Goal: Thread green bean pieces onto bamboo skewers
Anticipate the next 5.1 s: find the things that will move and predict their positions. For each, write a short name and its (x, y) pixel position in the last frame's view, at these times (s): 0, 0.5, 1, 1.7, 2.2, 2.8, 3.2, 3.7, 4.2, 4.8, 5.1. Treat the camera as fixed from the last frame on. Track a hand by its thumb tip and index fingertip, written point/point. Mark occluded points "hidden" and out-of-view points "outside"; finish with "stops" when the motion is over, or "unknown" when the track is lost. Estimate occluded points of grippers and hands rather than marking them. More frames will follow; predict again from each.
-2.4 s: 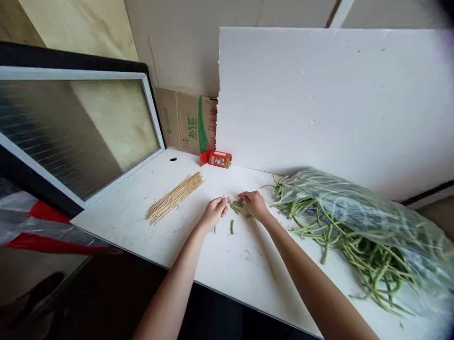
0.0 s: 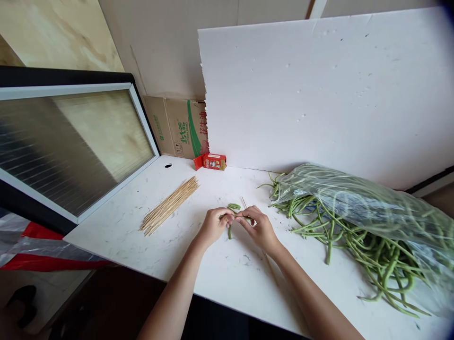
short green bean piece: hidden hidden hidden hidden (231, 202) (225, 207) (230, 211) (232, 213) (231, 214) (235, 207) (234, 210)
left hand: (234, 213)/(234, 219) (236, 214)/(236, 222) (237, 215)/(236, 224) (227, 205)/(230, 208) (222, 203)/(221, 204) (226, 207)/(225, 204) (229, 209)/(230, 207) (232, 212)/(232, 211) (230, 210)/(229, 211) (225, 203)/(225, 199) (231, 208)/(231, 205)
right hand: (237, 218)/(234, 217) (237, 219)/(238, 222) (240, 219)/(240, 223) (251, 204)/(247, 207) (234, 199)/(231, 202) (226, 207)/(224, 207) (232, 211)/(230, 208) (234, 213)/(232, 214) (236, 216)/(233, 220) (244, 208)/(243, 203) (239, 212)/(236, 210)

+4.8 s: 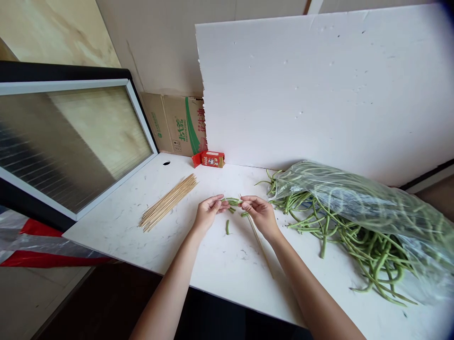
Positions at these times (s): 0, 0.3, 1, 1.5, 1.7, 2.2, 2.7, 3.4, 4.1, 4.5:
bamboo skewer with green bean pieces: (256, 236) (256, 236) (255, 235) (255, 209) (255, 204) (258, 205) (257, 206) stops
short green bean piece: (233, 203) (232, 206) (216, 208) (214, 194) (213, 193) (221, 196) (221, 197) stops
left hand: (223, 199)/(224, 196) (229, 204)/(230, 202) (222, 210)/(222, 204) (217, 197)/(216, 193) (215, 196)/(217, 195) (220, 199)/(223, 197) (220, 200)/(223, 199) stops
right hand: (242, 204)/(241, 200) (237, 208)/(234, 206) (251, 225)/(257, 228) (263, 211)/(258, 210) (265, 206)/(257, 204) (271, 207)/(260, 205) (270, 207)/(259, 207) (273, 210)/(260, 208) stops

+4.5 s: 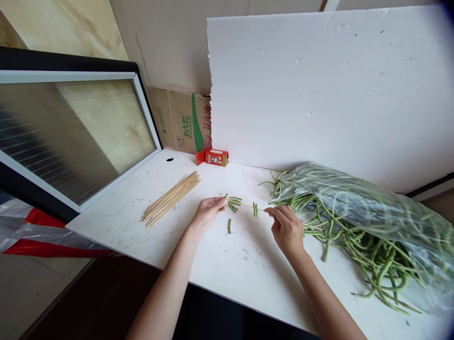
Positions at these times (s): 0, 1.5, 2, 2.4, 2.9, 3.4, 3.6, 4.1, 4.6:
bamboo skewer with green bean pieces: (262, 210) (260, 209) (260, 210) (260, 210) (262, 212) (255, 210) (250, 209) (243, 208) (240, 205)
short green bean piece: (227, 198) (226, 198) (227, 198) (228, 199) (230, 202) stops
left hand: (226, 201)/(228, 201) (225, 201)/(227, 201) (227, 202)/(228, 203) (227, 201)/(227, 201) (231, 204)/(230, 203) (232, 205)/(233, 205) (232, 205)/(233, 206) (234, 206)/(234, 209) (235, 205)/(233, 204)
right hand: (278, 214)/(264, 210) (273, 213)/(262, 210) (273, 213)/(261, 210) (272, 213)/(262, 211) (274, 214)/(263, 213) (268, 213)/(256, 209) (263, 213)/(251, 208) (256, 213)/(242, 207) (249, 211)/(242, 208)

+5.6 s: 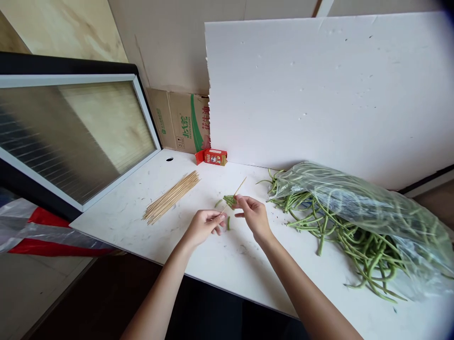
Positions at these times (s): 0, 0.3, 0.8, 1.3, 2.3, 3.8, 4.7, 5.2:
bamboo skewer with green bean pieces: (227, 206) (206, 211) (203, 217) (206, 220) stops
short green bean piece: (230, 200) (214, 205) (211, 212) (215, 216) stops
short green bean piece: (228, 223) (228, 221) (247, 200) (243, 204) (240, 205) stops
left hand: (225, 214)/(225, 218) (200, 218)/(203, 215) (194, 224)/(200, 219) (196, 226)/(203, 222) (194, 228)/(203, 222) stops
right hand: (239, 195)/(233, 200) (228, 226)/(231, 227) (249, 204)/(244, 204) (247, 205)/(240, 207) stops

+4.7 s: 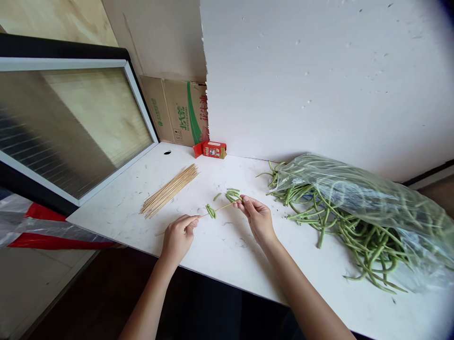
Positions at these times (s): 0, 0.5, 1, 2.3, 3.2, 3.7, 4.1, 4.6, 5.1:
bamboo skewer with green bean pieces: (204, 215) (203, 215) (204, 216) (205, 217) (208, 218) (210, 217) (216, 216) stops
short green bean piece: (212, 211) (211, 211) (211, 211) (213, 213) (216, 213) (218, 213) (225, 211) (228, 209) (225, 205)
short green bean piece: (242, 200) (240, 201) (239, 201) (238, 202) (241, 201) (241, 201) (234, 205) (233, 208) (229, 205)
left hand: (191, 223)/(201, 217) (191, 222)/(200, 217) (190, 223)/(200, 218) (193, 225)/(202, 221) (194, 227)/(206, 221) (195, 227)/(206, 220) (202, 225)/(213, 219) (208, 222)/(217, 218) (209, 223)/(216, 218)
right hand: (246, 198)/(240, 197) (244, 199)/(239, 199) (243, 199)/(238, 201) (242, 200)/(237, 202) (245, 200)/(238, 202) (246, 199)/(240, 201) (237, 205)/(233, 207) (236, 207)/(233, 206) (234, 210)/(232, 204)

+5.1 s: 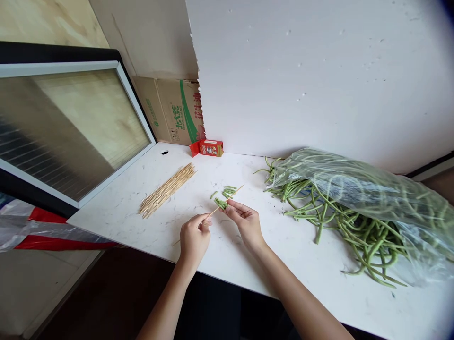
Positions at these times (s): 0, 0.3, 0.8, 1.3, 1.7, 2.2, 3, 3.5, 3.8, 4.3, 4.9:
bamboo skewer with green bean pieces: (214, 212) (214, 212) (213, 215) (216, 216) (215, 219) (213, 220) (190, 212) (193, 213) stops
short green bean piece: (221, 203) (220, 206) (221, 209) (223, 212) (223, 214) (222, 216) (197, 206) (200, 208) stops
short green bean piece: (223, 203) (223, 205) (223, 207) (226, 211) (225, 213) (224, 215) (199, 205) (203, 207) stops
left hand: (205, 221)/(212, 216) (204, 222)/(211, 217) (207, 222)/(211, 221) (209, 223)/(211, 224) (209, 224)/(210, 231) (206, 226)/(207, 233) (183, 219)/(184, 222) (185, 220)/(187, 222) stops
right hand: (227, 208)/(227, 201) (227, 207)/(229, 196) (226, 207)/(229, 198) (226, 207)/(225, 214) (225, 209)/(223, 207) (225, 206)/(224, 210) (228, 197)/(226, 200) (229, 192)/(229, 196) (226, 194)/(224, 197) stops

